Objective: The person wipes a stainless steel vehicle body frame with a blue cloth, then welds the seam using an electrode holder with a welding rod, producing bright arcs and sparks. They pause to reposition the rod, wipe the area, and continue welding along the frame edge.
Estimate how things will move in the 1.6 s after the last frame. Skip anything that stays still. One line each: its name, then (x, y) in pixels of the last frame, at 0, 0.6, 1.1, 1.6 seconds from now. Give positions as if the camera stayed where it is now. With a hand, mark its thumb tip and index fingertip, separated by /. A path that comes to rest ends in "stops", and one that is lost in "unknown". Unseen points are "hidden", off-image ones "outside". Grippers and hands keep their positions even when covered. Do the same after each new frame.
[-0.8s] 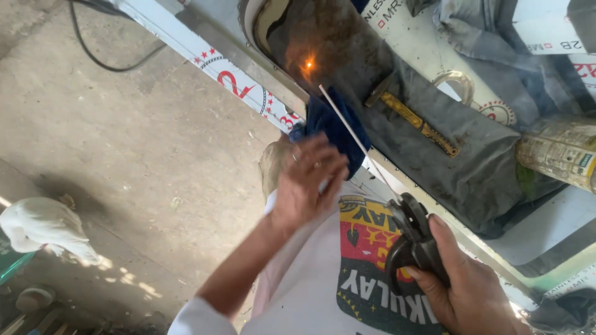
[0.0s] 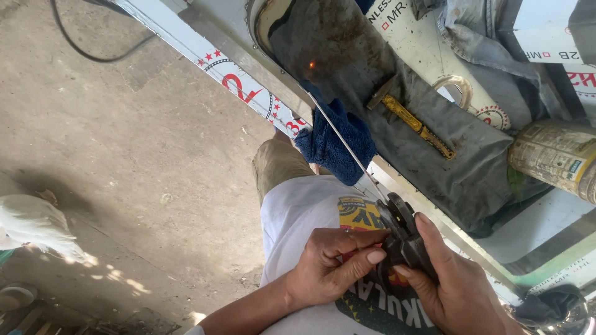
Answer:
black electrode holder with welding rod: (408, 240) (410, 243) (379, 253) (155, 294)
blue cloth: (337, 140) (337, 140) (337, 140) (281, 141)
left hand: (378, 254)/(387, 237) (382, 257)/(392, 237) (381, 324)/(384, 278) (246, 288)/(229, 251)
right hand: (404, 272)/(423, 210) (410, 276)/(429, 218) (376, 277)/(402, 221) (283, 174)/(294, 136)

